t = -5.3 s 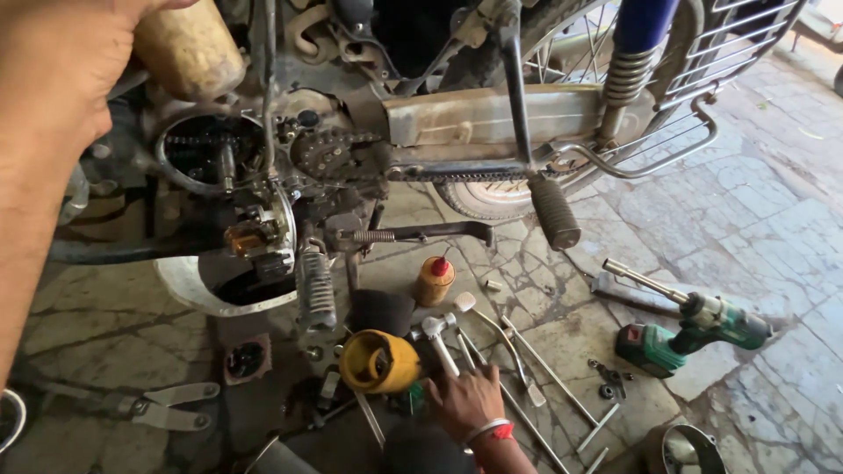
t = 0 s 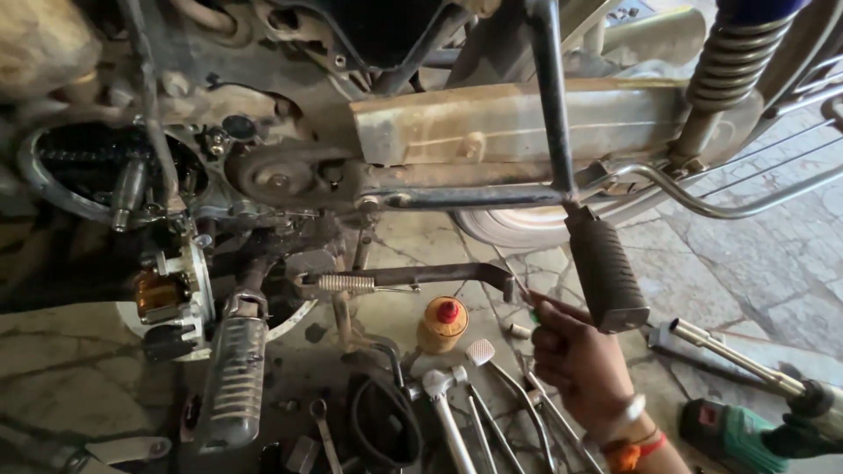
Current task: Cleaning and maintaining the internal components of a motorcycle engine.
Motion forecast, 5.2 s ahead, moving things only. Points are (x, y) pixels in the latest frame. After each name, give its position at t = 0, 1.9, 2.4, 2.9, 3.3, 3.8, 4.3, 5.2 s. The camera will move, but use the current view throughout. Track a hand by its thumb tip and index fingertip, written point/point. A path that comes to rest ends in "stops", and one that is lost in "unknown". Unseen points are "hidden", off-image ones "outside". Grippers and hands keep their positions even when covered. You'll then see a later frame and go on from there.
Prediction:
tan plastic squeeze bottle: hidden hidden hidden (4, 23) (12, 2) outside (36, 4) outside
oil bottle with red cap: (443, 324) (443, 324) (443, 324) (434, 356) (428, 294) (354, 193) (373, 191) (375, 195)
right hand: (546, 294)/(532, 290) (616, 286)/(618, 296) (481, 433)/(506, 386) (421, 381)/(445, 333) (395, 321)/(414, 266) (373, 244)/(401, 199) (380, 238)/(415, 206) (385, 248)/(420, 207)

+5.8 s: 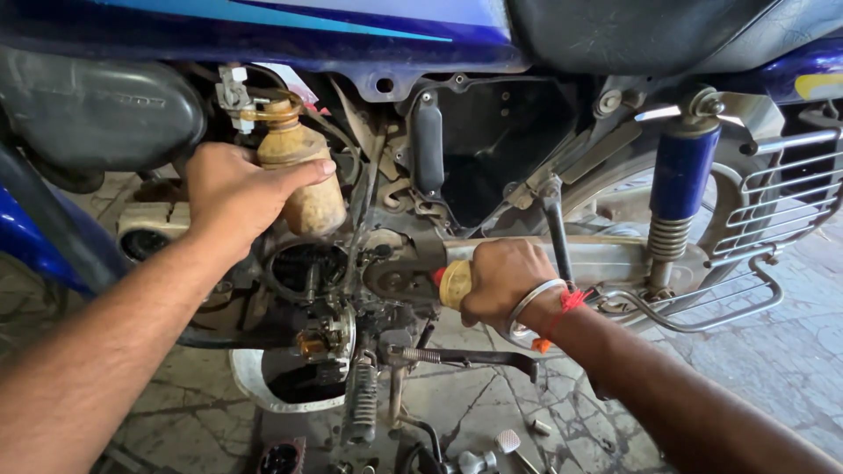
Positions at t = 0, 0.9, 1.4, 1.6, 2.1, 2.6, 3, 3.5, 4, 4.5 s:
right hand: (469, 320)/(491, 300) (466, 326)/(488, 305) (466, 328)/(487, 304) (466, 328)/(486, 302) (464, 328)/(486, 302) (463, 317)/(485, 293) (464, 314)/(490, 291) (467, 314)/(493, 293) (472, 316)/(497, 294) (481, 313)/(504, 287)

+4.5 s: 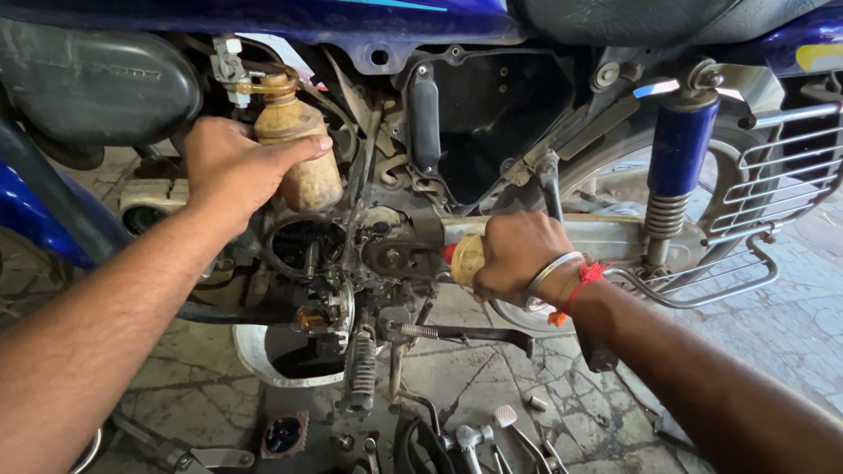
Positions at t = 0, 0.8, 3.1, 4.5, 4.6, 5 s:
tan plastic squeeze bottle: (299, 153) (301, 153) (324, 169) (318, 170) (319, 172) (319, 180)
left hand: (322, 144)/(300, 132) (322, 144)/(300, 134) (351, 158)/(326, 156) (343, 165)/(311, 169) (346, 166)/(309, 168) (329, 160)/(308, 167)
right hand: (479, 292)/(503, 267) (493, 294)/(514, 277) (411, 399)/(424, 418) (400, 205)/(415, 210) (360, 180)/(379, 176) (246, 90)/(270, 97)

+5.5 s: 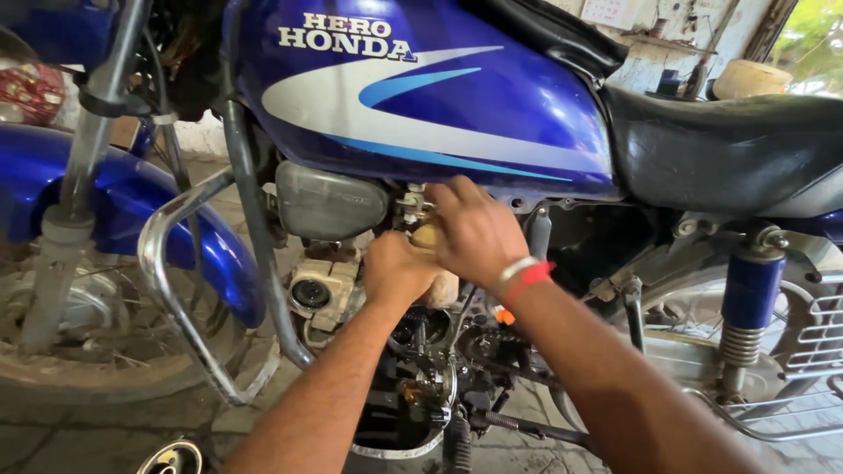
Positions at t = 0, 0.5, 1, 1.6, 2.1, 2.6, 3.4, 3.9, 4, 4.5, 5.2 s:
tan plastic squeeze bottle: (435, 270) (432, 283) (413, 275) (414, 280) (408, 279) (408, 278) (403, 268) (385, 266) stops
rubber fuel hose: (455, 222) (445, 219) (457, 205) (462, 206) (466, 207) (460, 206) (449, 209) hidden hidden hidden hidden
left hand: (448, 257)/(419, 259) (448, 295)/(417, 282) (430, 289)/(410, 270) (431, 296)/(401, 274) (426, 295)/(398, 275) (424, 295)/(395, 276) (418, 284)/(396, 263) (402, 280)/(383, 253) (401, 280)/(380, 255) stops
right hand: (440, 225)/(434, 208) (458, 221)/(456, 212) (477, 225)/(463, 200) (478, 223)/(465, 198) (482, 225)/(469, 203) (473, 221)/(465, 203) (456, 217)/(451, 206) (421, 209)/(452, 197) (420, 205)/(453, 203) (432, 182)/(462, 199) (436, 192)/(437, 211)

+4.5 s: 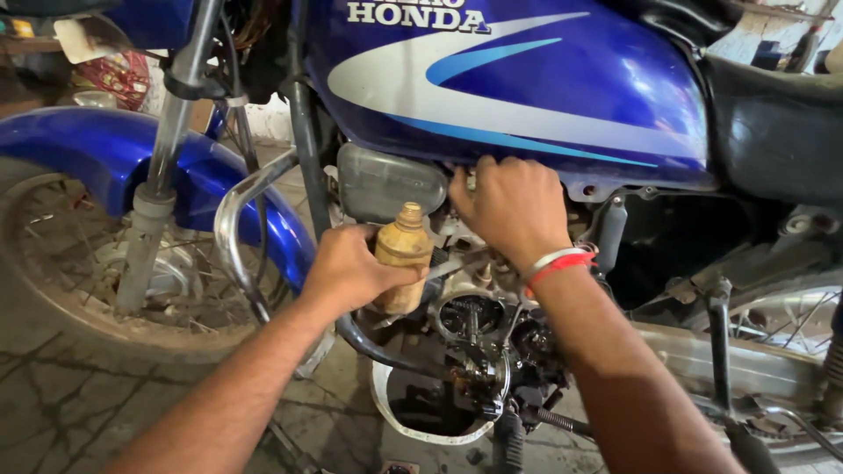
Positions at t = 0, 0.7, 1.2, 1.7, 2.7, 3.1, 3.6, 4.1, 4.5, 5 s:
tan plastic squeeze bottle: (402, 259) (402, 260) (409, 280) (414, 289) (440, 317) (438, 319) (445, 315) (454, 315) (465, 294) (480, 306)
tan nozzle cap: (483, 276) (483, 276) (481, 275) (480, 273) (464, 288) (478, 289) (487, 298) (499, 302) (499, 275) (531, 288)
left hand: (421, 277)/(398, 246) (420, 275)/(398, 245) (425, 295)/(392, 250) (430, 306)/(405, 248) (452, 344)/(438, 284) (451, 349)/(440, 290) (451, 350)/(456, 278) (451, 352)/(464, 269) (466, 328)/(454, 264) (483, 346)/(484, 271)
right hand: (460, 167)/(494, 187) (466, 178)/(468, 200) (478, 274)/(476, 262) (481, 279)/(481, 263) (459, 280)/(491, 282) (459, 287)/(490, 280) (461, 300)/(487, 286) (469, 294)/(500, 284) (486, 260)/(515, 282) (495, 277)/(520, 284)

